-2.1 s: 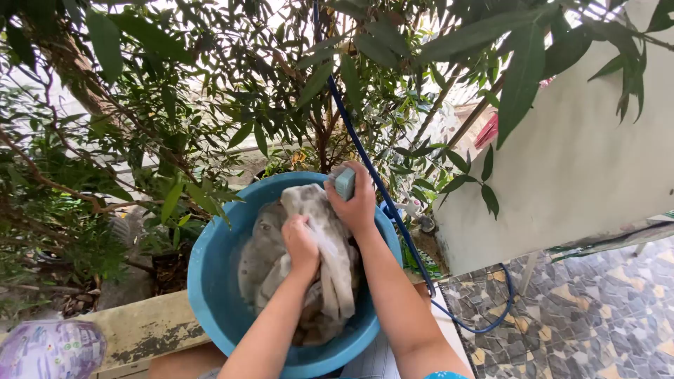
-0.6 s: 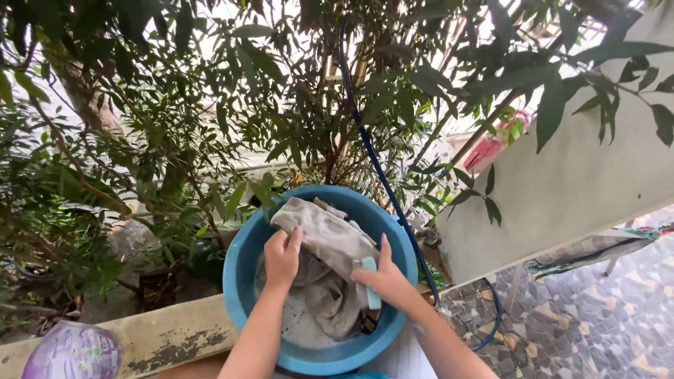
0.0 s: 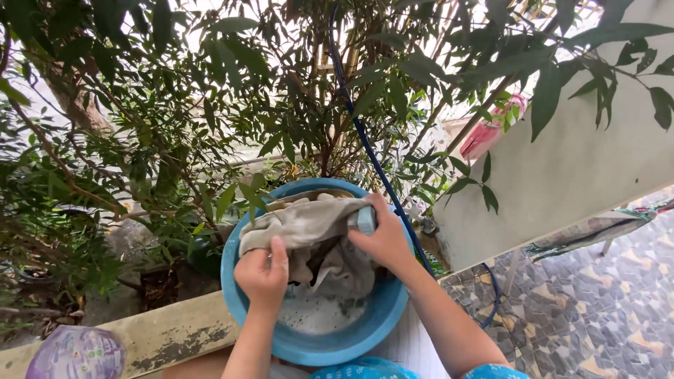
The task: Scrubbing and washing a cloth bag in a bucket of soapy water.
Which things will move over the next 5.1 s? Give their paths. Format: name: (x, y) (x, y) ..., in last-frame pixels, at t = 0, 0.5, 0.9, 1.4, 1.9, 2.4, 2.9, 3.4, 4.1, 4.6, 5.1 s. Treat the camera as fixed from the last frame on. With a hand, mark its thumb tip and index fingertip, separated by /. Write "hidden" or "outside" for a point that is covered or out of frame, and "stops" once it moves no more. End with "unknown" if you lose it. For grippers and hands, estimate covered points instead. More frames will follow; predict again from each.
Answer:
beige cloth bag with straps: (313, 234) (284, 234) (274, 235) (292, 228) (297, 219) (295, 222) (298, 225) (304, 236) (305, 255) (308, 253) (302, 255)
small light blue scrub brush: (364, 220) (320, 204) (316, 208) (327, 277) (335, 271) (336, 264) (338, 263) (334, 248) hidden hidden hidden
left hand: (278, 239)/(279, 244) (295, 274)/(285, 269) (299, 250)/(291, 224) (282, 227)/(270, 206) (325, 252)/(312, 241) (305, 257)/(287, 249) (236, 191)/(218, 178) (262, 231)/(246, 222) (285, 259)/(260, 236) (314, 269)/(315, 267) (291, 274)/(285, 279)
right hand: (352, 231)/(364, 203) (308, 218)/(318, 181) (305, 223)/(310, 180) (327, 290)/(324, 260) (326, 278)/(324, 257) (321, 266)/(329, 250) (324, 266)/(331, 252) (327, 255)/(336, 234) (316, 252)/(310, 229) (340, 258)/(342, 233) (330, 259)/(340, 232)

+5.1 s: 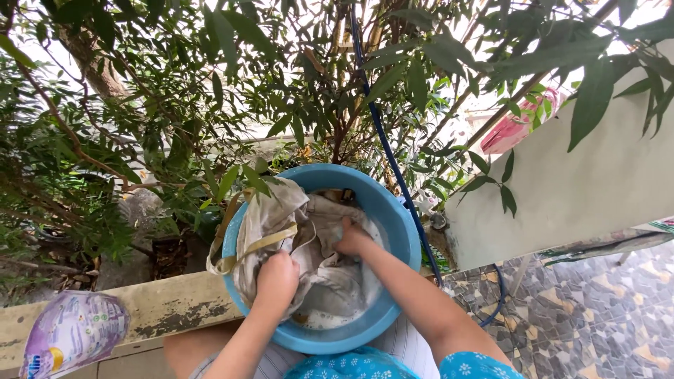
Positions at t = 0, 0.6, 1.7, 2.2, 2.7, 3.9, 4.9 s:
beige cloth bag with straps: (305, 240) (307, 240) (308, 237) (315, 233) (319, 231) (318, 238) (318, 239)
small light blue scrub brush: hidden (318, 252) (319, 285) (321, 286) (323, 288) (342, 240) (349, 241)
left hand: (293, 259)/(286, 263) (294, 259)/(287, 263) (289, 277)/(277, 233) (298, 263)/(287, 232) (313, 243)/(314, 237) (321, 229)/(316, 229) (322, 230)/(317, 232)
right hand: (334, 247)/(346, 219) (314, 259)/(322, 235) (327, 296)/(317, 271) (330, 297)/(318, 269) (331, 304)/(318, 260) (338, 260)/(345, 225) (359, 259)/(347, 231)

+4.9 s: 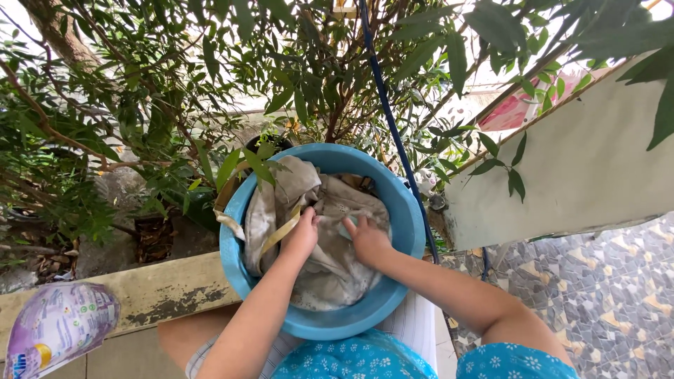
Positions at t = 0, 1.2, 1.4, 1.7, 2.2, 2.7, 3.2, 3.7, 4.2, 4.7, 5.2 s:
small light blue scrub brush: (347, 228) (338, 232) (336, 231) (330, 252) (323, 265) (336, 231) (333, 244) (321, 266) (334, 234) (338, 231) (331, 253)
left hand: (319, 217)/(314, 219) (339, 265)/(335, 251) (325, 281)/(332, 277) (325, 297)/(329, 281) (314, 289)/(318, 287) (311, 292)/(315, 288) stops
right hand: (356, 247)/(345, 218) (342, 246)/(334, 219) (343, 248)/(336, 219) (337, 266)/(328, 233) (331, 275)/(321, 245) (342, 260)/(324, 230) (338, 267)/(322, 240) (334, 274)/(320, 249) (342, 266)/(322, 238) (344, 268)/(324, 237) (339, 267)/(321, 240)

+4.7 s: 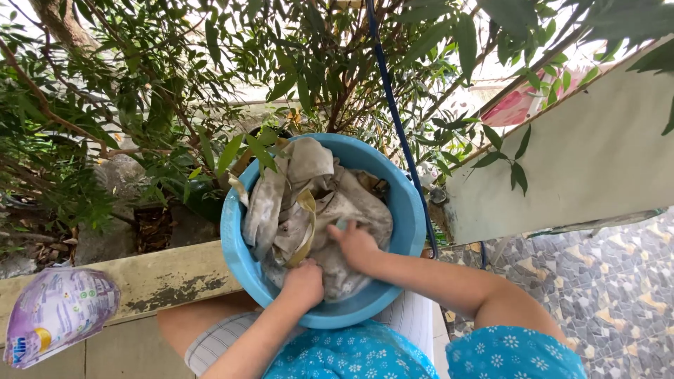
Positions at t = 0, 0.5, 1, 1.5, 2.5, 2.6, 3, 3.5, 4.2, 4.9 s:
small light blue scrub brush: (341, 225) (334, 247) (325, 261) (340, 228) (330, 258) (342, 228) (327, 266) (332, 255) (342, 229) (328, 258)

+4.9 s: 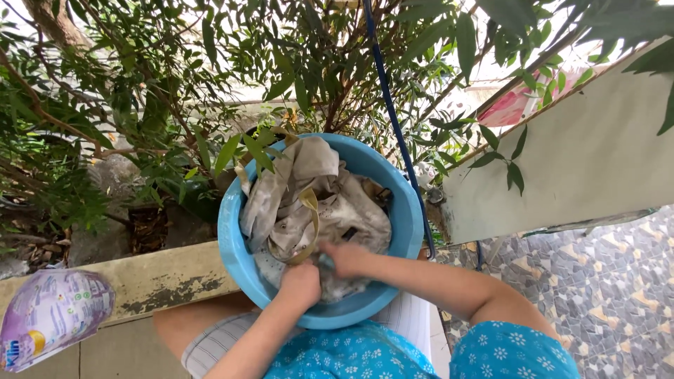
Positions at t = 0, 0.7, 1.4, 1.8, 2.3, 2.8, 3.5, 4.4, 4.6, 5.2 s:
small light blue scrub brush: (325, 259) (320, 260) (336, 228) (321, 263) (319, 270) (324, 256) (330, 245) (336, 230) (328, 257) (331, 248)
right hand: (337, 271)/(321, 240) (333, 266)/(317, 239) (338, 256)/(322, 229) (334, 270)/(321, 241) (333, 266)/(321, 247) (339, 274)/(322, 244) (338, 263)/(322, 235) (336, 258)/(336, 245) (335, 270)/(324, 238) (335, 262)/(327, 239)

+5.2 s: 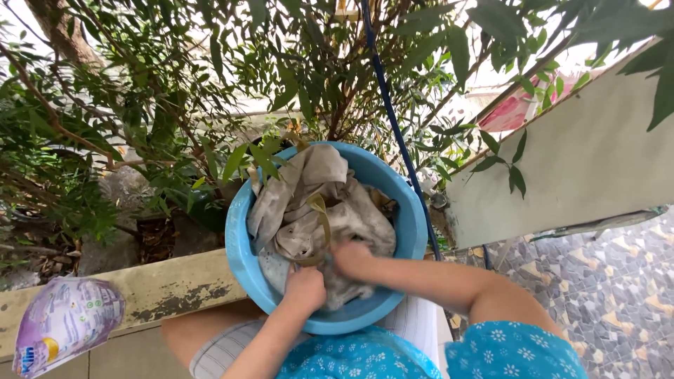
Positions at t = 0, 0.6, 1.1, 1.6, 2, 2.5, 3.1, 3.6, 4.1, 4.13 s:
small light blue scrub brush: (334, 254) (336, 251) hidden hidden hidden hidden (333, 262) (336, 248) (342, 236) (343, 236)
left hand: (316, 289)/(315, 284) (316, 290)/(315, 285) (314, 287)/(312, 282) (315, 285)/(313, 282) (314, 286)/(312, 282) (316, 285)/(313, 283) (316, 283)/(313, 282) (318, 263)/(310, 243) (305, 247)/(297, 235) (306, 246)/(298, 235)

